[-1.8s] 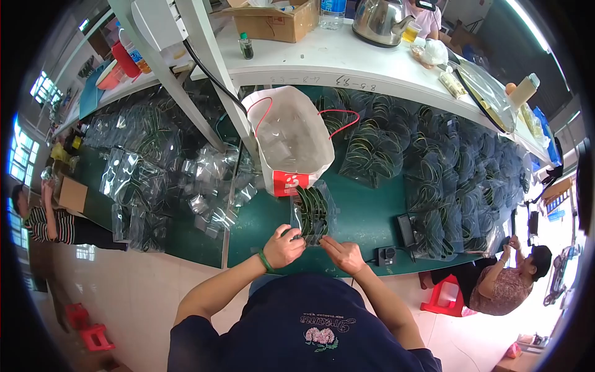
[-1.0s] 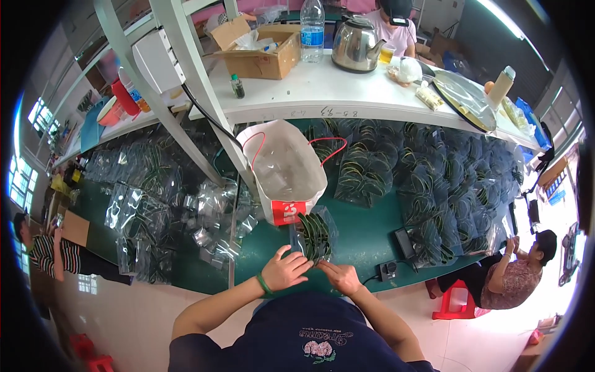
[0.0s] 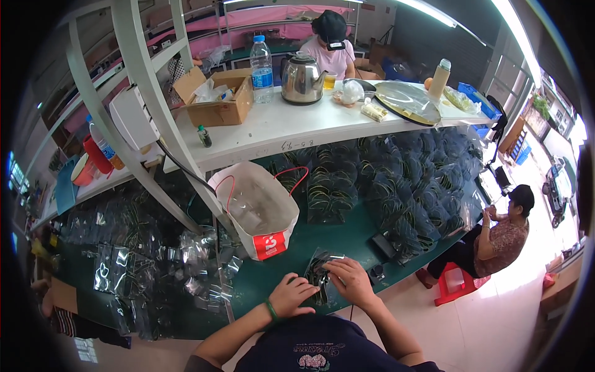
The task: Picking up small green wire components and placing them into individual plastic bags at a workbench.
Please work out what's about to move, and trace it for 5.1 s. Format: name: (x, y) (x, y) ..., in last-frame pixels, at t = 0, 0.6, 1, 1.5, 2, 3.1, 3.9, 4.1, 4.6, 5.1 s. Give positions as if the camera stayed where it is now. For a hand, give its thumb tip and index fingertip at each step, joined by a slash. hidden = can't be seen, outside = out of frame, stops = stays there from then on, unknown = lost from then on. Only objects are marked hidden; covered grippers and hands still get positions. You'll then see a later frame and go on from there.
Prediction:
clear bag of green wire components: (323, 276) (316, 268) (316, 267) (307, 260) (303, 260) (297, 260) (295, 264) (291, 261) stops
left hand: (316, 303)/(318, 290) (303, 292)/(303, 288) (301, 289)/(302, 284) (301, 289)/(308, 283) (306, 292)/(307, 281) (283, 284)/(285, 280) (280, 276)/(274, 268) (291, 284)/(296, 277) (306, 282)/(303, 267) (304, 282)/(304, 269)
right hand: (334, 272)/(329, 263) (319, 303)/(322, 296) (319, 295)/(318, 288) (326, 289)/(319, 282) (318, 290)/(315, 279) (326, 298)/(319, 288) (317, 257)/(322, 252) (317, 257)/(314, 248) (314, 274)/(304, 258) (314, 274)/(303, 261)

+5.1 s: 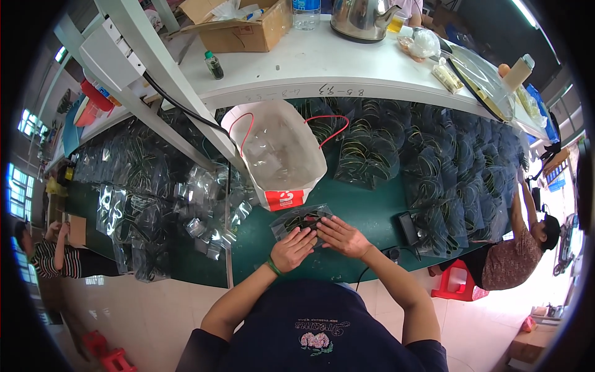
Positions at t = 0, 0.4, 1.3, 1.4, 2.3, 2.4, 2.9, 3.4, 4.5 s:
clear bag of green wire components: (301, 226) (302, 224) (298, 228) (309, 231) (325, 229) (327, 230) (321, 240) stops
left hand: (312, 251)/(316, 238) (302, 254)/(308, 239) (291, 242)/(269, 221) (299, 253)/(287, 238) (300, 235)/(295, 223) (305, 238)/(300, 225) (305, 255)/(308, 237) (312, 236)/(309, 232) (307, 261)/(321, 254)
right hand: (325, 246)/(318, 230) (326, 242)/(317, 229) (310, 235)/(318, 218) (306, 228)/(311, 212) (333, 260)/(344, 237) (343, 252)/(349, 234) (328, 269)/(335, 248) (338, 255)/(337, 244) (322, 269)/(325, 256)

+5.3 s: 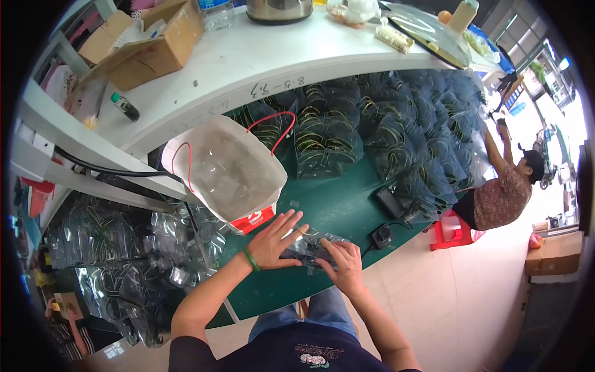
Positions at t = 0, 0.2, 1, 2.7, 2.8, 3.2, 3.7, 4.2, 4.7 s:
clear bag of green wire components: (311, 249) (312, 250) (310, 251) (312, 254) (313, 254) (313, 253) (314, 257) (311, 257) (177, 317)
left hand: (302, 262)/(307, 225) (302, 261)/(307, 228) (307, 267)/(308, 238) (293, 245)/(279, 226) (292, 244)/(279, 226) (288, 241)/(282, 227) (296, 261)/(288, 236) (313, 247)/(316, 227) (199, 327)/(163, 325)
right hand: (320, 261)/(325, 240) (318, 258)/(319, 241) (323, 258)/(319, 247) (341, 233)/(343, 222) (341, 233)/(342, 222) (344, 232)/(338, 227) (339, 251)/(346, 230) (332, 263)/(330, 244) (324, 252)/(319, 236)

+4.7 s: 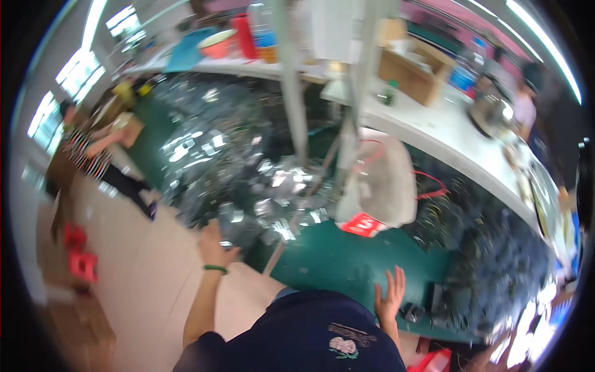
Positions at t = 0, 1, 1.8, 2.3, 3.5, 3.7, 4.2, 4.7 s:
clear bag of green wire components: (234, 229) (210, 220) stops
clear bag of green wire components: (431, 229) (378, 279) (363, 287) (363, 287) (363, 287) (363, 286) (352, 269) (359, 254)
small clear plastic sleeve: hidden hidden (355, 262) (383, 294) (393, 285) (396, 289) (402, 292) (403, 280)
left hand: (235, 251)/(214, 221) (329, 237)/(330, 222) (346, 266)/(344, 262) (376, 292)/(377, 288) (390, 280)/(382, 276) (391, 278)/(391, 268) (353, 254)/(359, 246) (349, 253)/(351, 231)
right hand: (379, 286)/(389, 272) (395, 291)/(393, 287) (365, 273)/(365, 264) (391, 300)/(394, 293) (394, 296)/(400, 288) (402, 299)/(406, 292) (406, 299)/(410, 291) (408, 289)/(414, 279)

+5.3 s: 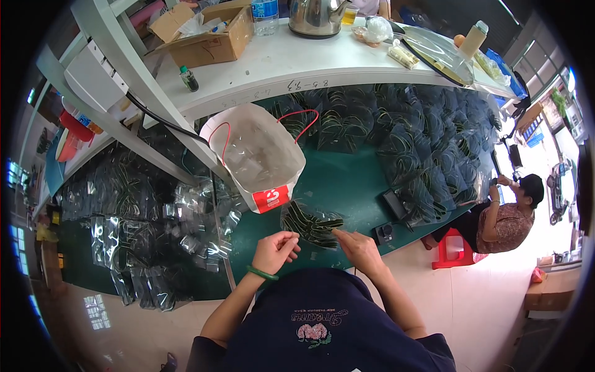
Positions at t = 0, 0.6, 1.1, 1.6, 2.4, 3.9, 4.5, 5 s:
left hand: (298, 241)/(300, 240) (313, 242)/(313, 229) (320, 245)/(315, 233) (315, 247)/(323, 236) (317, 246)/(322, 233) (321, 234)/(329, 230) stops

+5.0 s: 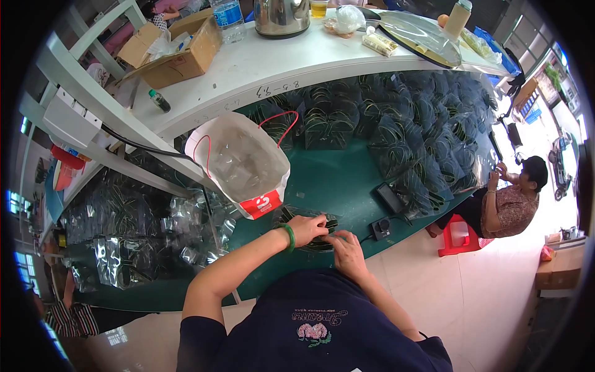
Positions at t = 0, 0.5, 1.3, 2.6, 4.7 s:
clear bag of green wire components: (311, 230) (312, 229) (315, 231) (300, 218) (300, 218)
left hand: (317, 235)/(322, 235) (312, 238)/(314, 237) (313, 244)/(324, 232) (294, 242)/(290, 240) unknown
right hand: (336, 248)/(327, 237) (336, 249)/(327, 239) (334, 250)/(325, 242) outside unknown

